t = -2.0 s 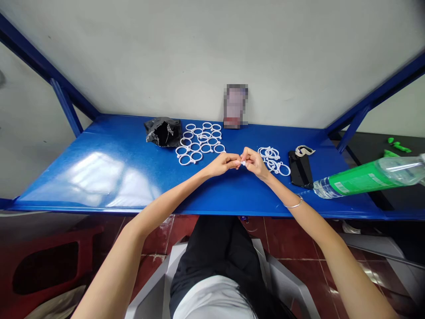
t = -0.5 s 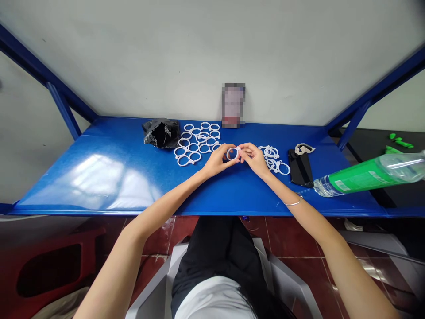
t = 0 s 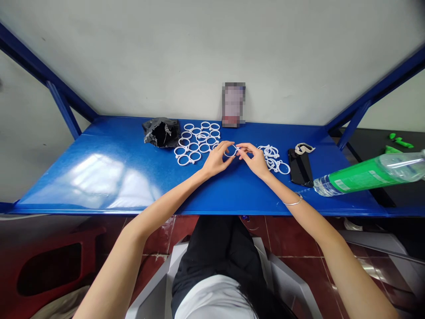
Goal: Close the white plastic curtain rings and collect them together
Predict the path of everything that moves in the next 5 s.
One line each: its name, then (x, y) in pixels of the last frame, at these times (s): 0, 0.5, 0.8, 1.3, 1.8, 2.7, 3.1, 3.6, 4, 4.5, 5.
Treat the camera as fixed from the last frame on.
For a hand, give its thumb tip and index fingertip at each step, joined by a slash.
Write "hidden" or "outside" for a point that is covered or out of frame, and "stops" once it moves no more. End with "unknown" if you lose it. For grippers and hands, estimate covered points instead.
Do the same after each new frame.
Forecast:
left hand: (235, 156)/(235, 144) (233, 155)/(235, 144) (232, 156)/(236, 145) (233, 156)/(236, 145) (232, 154)/(230, 141) (233, 155)/(230, 148) (234, 155)/(230, 147) (235, 153)/(230, 143) (234, 150)/(227, 158) (228, 143)/(222, 157) (229, 144)/(223, 157)

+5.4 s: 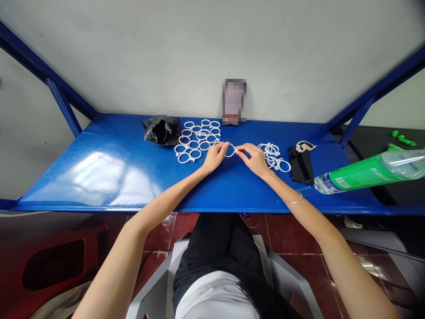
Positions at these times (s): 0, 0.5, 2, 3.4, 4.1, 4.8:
left hand: (230, 142)/(223, 155) (229, 141)/(223, 155) (239, 156)/(234, 145) (238, 155)/(233, 143) (238, 156)/(232, 145) (238, 157)/(233, 146)

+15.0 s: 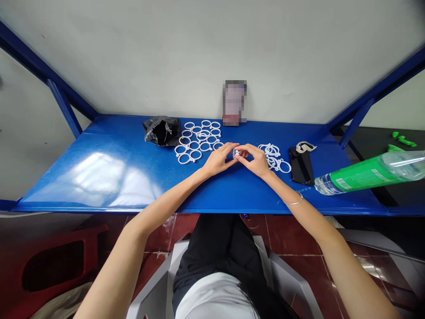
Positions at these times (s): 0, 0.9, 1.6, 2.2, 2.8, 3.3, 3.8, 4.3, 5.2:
right hand: (235, 156)/(234, 151) (235, 155)/(231, 154) (236, 154)/(236, 152) (236, 154)/(238, 157) (237, 153)/(239, 159) (236, 153)/(239, 159) (236, 154)/(236, 152) stops

